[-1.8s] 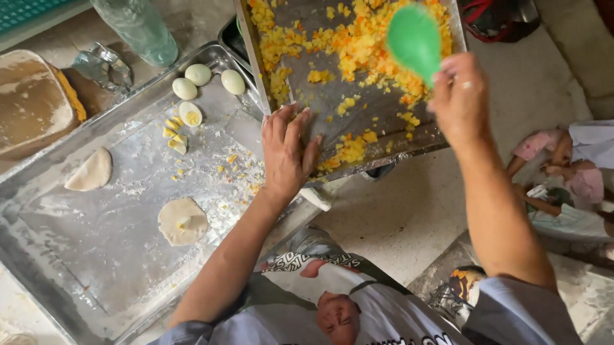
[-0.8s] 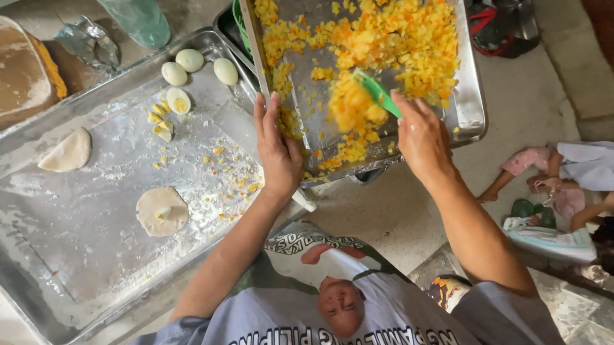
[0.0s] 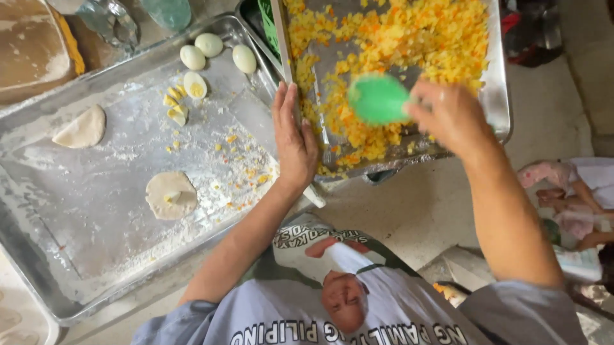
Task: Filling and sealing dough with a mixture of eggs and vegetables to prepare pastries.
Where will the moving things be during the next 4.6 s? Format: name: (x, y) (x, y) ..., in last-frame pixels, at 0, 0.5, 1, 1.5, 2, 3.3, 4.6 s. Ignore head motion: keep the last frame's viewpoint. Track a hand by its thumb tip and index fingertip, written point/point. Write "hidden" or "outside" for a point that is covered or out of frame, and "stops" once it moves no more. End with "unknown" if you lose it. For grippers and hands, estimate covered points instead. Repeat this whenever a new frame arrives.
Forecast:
green plastic spoon: (386, 100) (388, 102) (348, 98) (369, 113) (365, 122) (375, 117) (200, 164)
round dough wrapper: (172, 196) (172, 196) (172, 196) (172, 196) (172, 196) (172, 196) (161, 201)
left hand: (302, 120)/(293, 86) (302, 121)/(296, 88) (301, 122)/(294, 92) (322, 162)/(297, 109) (321, 167)/(298, 110) (341, 117)/(341, 121) (146, 188)/(125, 176)
right hand: (411, 108)/(414, 109) (401, 119)/(404, 114) (367, 111)/(371, 102) (389, 137)/(381, 123) (394, 124)/(380, 114) (394, 127)/(385, 121) (213, 176)/(206, 158)

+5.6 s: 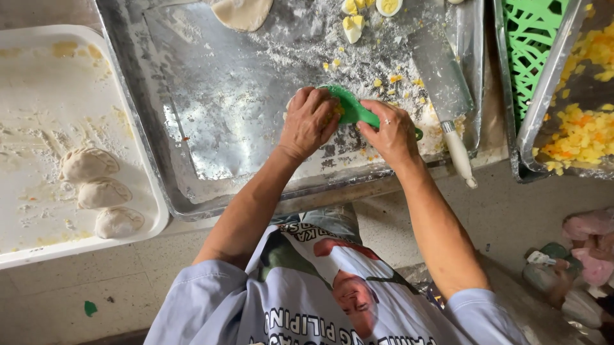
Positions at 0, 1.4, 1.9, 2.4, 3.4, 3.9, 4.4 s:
green plastic spoon: (353, 108) (361, 103) (558, 72) (580, 73) (599, 101) (591, 99) (591, 99)
round dough wrapper: (309, 113) (321, 120) (320, 116) (316, 114) (340, 117) (317, 120) (313, 112)
left hand: (340, 114)/(337, 103) (323, 110)/(328, 107) (313, 110)/(316, 94) (294, 104)/(305, 85) (331, 98)/(342, 92) (294, 114)/(299, 109) (324, 134)/(319, 132)
right hand: (361, 120)/(362, 103) (370, 126)/(376, 110) (540, 124)/(576, 97) (568, 108)/(560, 90) (601, 131)/outside (342, 130)/(339, 126) (328, 138)/(332, 134)

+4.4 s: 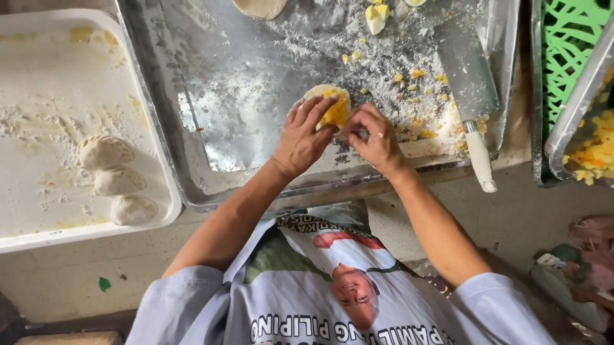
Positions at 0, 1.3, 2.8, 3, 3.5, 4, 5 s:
round dough wrapper: (328, 106) (335, 97) (333, 104) (333, 104) (356, 111) (358, 114) (337, 108)
left hand: (338, 130)/(333, 127) (321, 80)/(321, 60) (321, 91)/(317, 94) (324, 91)/(321, 93) (355, 117)/(360, 94) (356, 119)/(356, 104) (349, 122)/(338, 95)
right hand: (342, 134)/(346, 129) (331, 107)/(342, 85) (324, 114)/(329, 81) (330, 109)/(331, 85) (371, 127)/(361, 124) (374, 122)/(361, 115) (367, 108)/(352, 99)

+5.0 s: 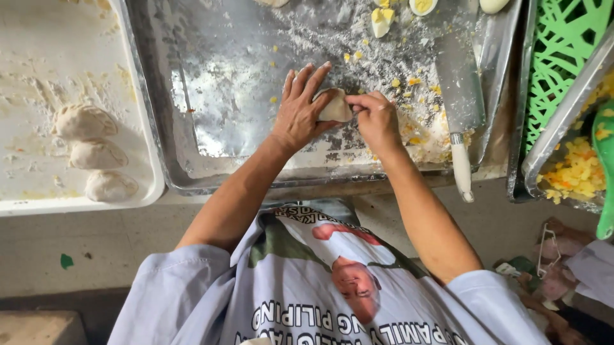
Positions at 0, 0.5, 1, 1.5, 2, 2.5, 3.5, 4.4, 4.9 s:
round dough wrapper: (334, 105) (335, 107) (332, 111) (332, 113) (330, 114) (333, 112) (333, 112) (329, 117) (321, 114)
left hand: (344, 121)/(336, 92) (345, 124)/(334, 91) (340, 124)/(328, 93) (335, 124)/(324, 97) (324, 118)/(322, 105) (317, 120)/(316, 106) (318, 122)/(311, 106) (314, 114)/(309, 112) (310, 108)/(312, 95)
right hand: (362, 109)/(348, 98) (367, 107)/(345, 101) (359, 110)/(339, 104) (355, 108)/(335, 105) (350, 99)/(330, 109) (354, 89)/(332, 92) (349, 66)/(334, 53) (334, 98)/(320, 110) (312, 125)/(317, 94)

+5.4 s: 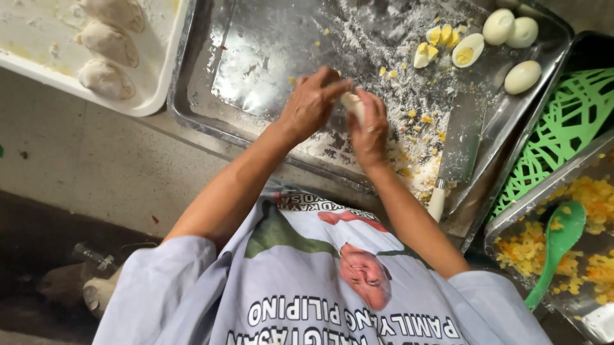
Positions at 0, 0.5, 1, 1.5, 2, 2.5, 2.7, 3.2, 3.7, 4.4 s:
round dough wrapper: (354, 106) (274, 42) outside stops
round dough wrapper: outside outside outside outside outside outside outside (351, 51) (352, 62) (338, 82)
small boiled egg piece: hidden hidden hidden (426, 53) (426, 53) (426, 53) (426, 53) (426, 53) (419, 54) (340, 84)
left hand: (337, 91)/(351, 85) (211, 55)/(224, 14) outside (368, 107)/(371, 54) (376, 77)/(392, 63) outside outside (342, 70)/(348, 60) (330, 82)/(340, 69) (314, 94)/(320, 93)
right hand: (349, 107)/(358, 89) (259, 25)/(260, 6) outside (386, 145)/(391, 136) (416, 127)/(412, 119) (442, 163)/(443, 155) (422, 136)/(422, 129) (425, 64)/(432, 62) (413, 60)/(426, 55) (339, 92)/(345, 79)

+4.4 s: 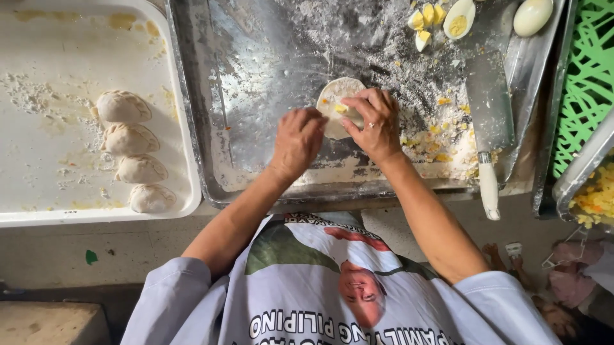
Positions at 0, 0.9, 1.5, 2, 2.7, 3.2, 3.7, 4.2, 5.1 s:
green plastic spoon: outside outside outside outside outside (602, 191) (608, 182) (608, 193) outside
left hand: (324, 131)/(328, 126) (327, 117)/(326, 103) (411, 126)/(416, 96) (571, 199)/outside (590, 211)/outside (583, 219)/(602, 180) outside (586, 214)/(585, 206) outside
right hand: (345, 116)/(346, 103) (435, 123)/(431, 123) (577, 178)/(572, 174) outside outside outside outside outside outside

